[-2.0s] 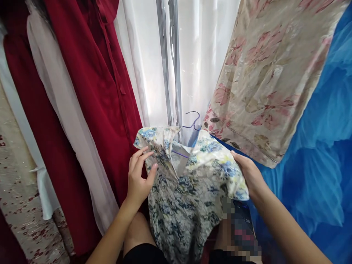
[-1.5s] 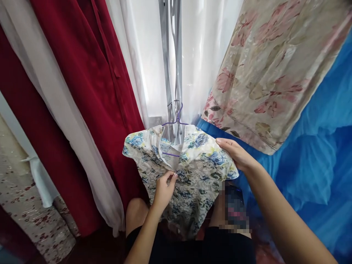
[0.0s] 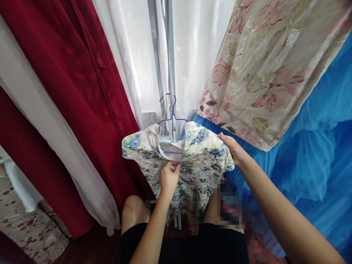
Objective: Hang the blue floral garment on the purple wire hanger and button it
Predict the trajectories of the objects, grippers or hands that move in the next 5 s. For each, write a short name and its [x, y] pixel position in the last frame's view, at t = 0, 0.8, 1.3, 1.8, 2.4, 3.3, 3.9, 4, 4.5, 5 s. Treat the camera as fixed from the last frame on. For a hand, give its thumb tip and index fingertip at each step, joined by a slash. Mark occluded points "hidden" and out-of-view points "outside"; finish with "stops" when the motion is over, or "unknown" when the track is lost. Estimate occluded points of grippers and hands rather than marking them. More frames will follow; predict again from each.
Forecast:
blue floral garment: [181, 170] [180, 168] [183, 169] [182, 172] [180, 167] [193, 181] [178, 216] [178, 216] [199, 214] [172, 174]
left hand: [179, 164]/[177, 166] [192, 183]/[193, 190] [186, 140]/[185, 148] [175, 125]/[178, 124] [178, 128]/[179, 131] [168, 176]/[169, 176] [176, 186]/[177, 181] [175, 196]/[174, 186] [157, 208]/[153, 208] [137, 145]/[140, 145]
right hand: [218, 134]/[211, 139] [186, 188]/[186, 185] [189, 181]/[189, 182] [191, 189]/[192, 190] [180, 132]/[179, 140] [200, 177]/[200, 184] [172, 196]/[171, 199] [177, 197]/[175, 196] [222, 188]/[219, 187] [194, 147]/[190, 139]

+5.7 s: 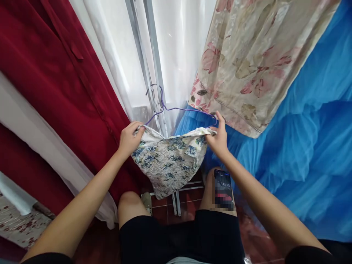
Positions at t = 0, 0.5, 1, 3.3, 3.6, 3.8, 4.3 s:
blue floral garment: [171, 158] [179, 166] hidden hidden [159, 173] [159, 171] [159, 160]
purple wire hanger: [171, 119] [165, 117] hidden hidden [151, 123] stops
left hand: [144, 128]/[148, 128] [130, 142]/[130, 132] [128, 143]/[129, 136] unknown
right hand: [205, 133]/[209, 115] [211, 123]/[210, 127] unknown

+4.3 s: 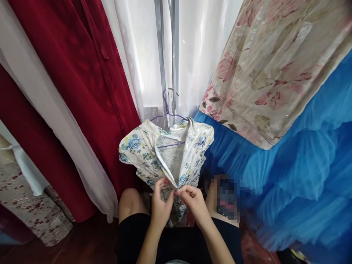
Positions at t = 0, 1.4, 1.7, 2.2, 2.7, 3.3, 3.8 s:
blue floral garment: [168, 160] [168, 163] [166, 164] [164, 166] [168, 154] [180, 184] [196, 217]
left hand: [170, 189]/[165, 181] [168, 132]/[168, 131] [154, 124]/[152, 124] [161, 130]/[160, 128] [115, 122]/[115, 126] [163, 157]/[163, 158] [198, 194]/[205, 198]
right hand: [178, 192]/[178, 197] [171, 134]/[175, 140] [170, 139]/[174, 145] [166, 133]/[167, 140] [167, 149]/[168, 156] [181, 194]/[184, 194] [204, 207]/[202, 198]

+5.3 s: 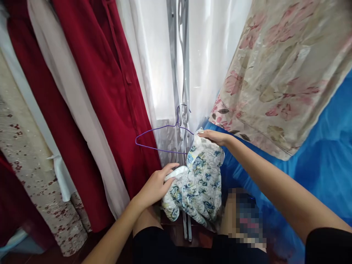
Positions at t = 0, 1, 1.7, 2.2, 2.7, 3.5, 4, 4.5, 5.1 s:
blue floral garment: [198, 182] [183, 182] [187, 180] [130, 216] [186, 171] [188, 174] [191, 174] [199, 166] [199, 173]
purple wire hanger: [175, 138] [180, 133] [163, 134] [159, 168] [205, 130] [198, 134] stops
left hand: [175, 178]/[180, 165] [157, 129]/[154, 136] [156, 129]/[154, 137] [187, 132]/[190, 141] [156, 153]/[169, 154] [178, 196]/[177, 195] [172, 197]/[164, 192] [203, 196]/[203, 195] [190, 156]/[191, 149]

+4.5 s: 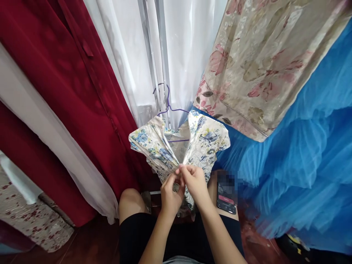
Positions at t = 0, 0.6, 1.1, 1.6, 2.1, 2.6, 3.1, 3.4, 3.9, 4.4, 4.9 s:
blue floral garment: [179, 154] [175, 162] [171, 152] [184, 164] [191, 181] [178, 203] [191, 211] [168, 187] [159, 165] [155, 163] [152, 173]
left hand: [182, 183]/[182, 182] [167, 144]/[168, 136] [131, 112]/[133, 115] [150, 164]/[152, 165] [162, 164]/[170, 153] [178, 191]/[179, 176] [161, 216]/[156, 207] [134, 182]/[132, 178] [125, 138]/[128, 135] [114, 142]/[117, 141] [115, 141]/[118, 139]
right hand: [179, 163]/[175, 173] [175, 126]/[173, 137] [172, 142]/[172, 151] [198, 162]/[193, 167] [194, 164]/[182, 167] [175, 190]/[177, 192] [212, 227]/[225, 216] [194, 162]/[181, 154] [184, 141]/[180, 137] [182, 142]/[180, 143] [176, 140]/[178, 143]

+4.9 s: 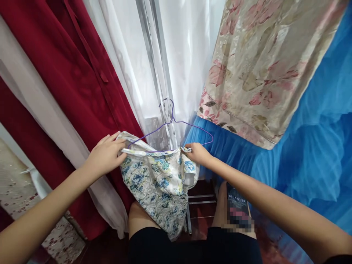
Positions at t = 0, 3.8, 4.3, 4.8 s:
blue floral garment: [159, 183] [167, 175] [167, 176] [172, 170]
left hand: [125, 153]/[128, 152] [154, 194]/[162, 184] [171, 201]/[164, 192] [173, 199]/[168, 192]
right hand: [182, 150]/[184, 153] [186, 192]/[186, 196] [188, 183]/[190, 191] [185, 190]/[187, 199]

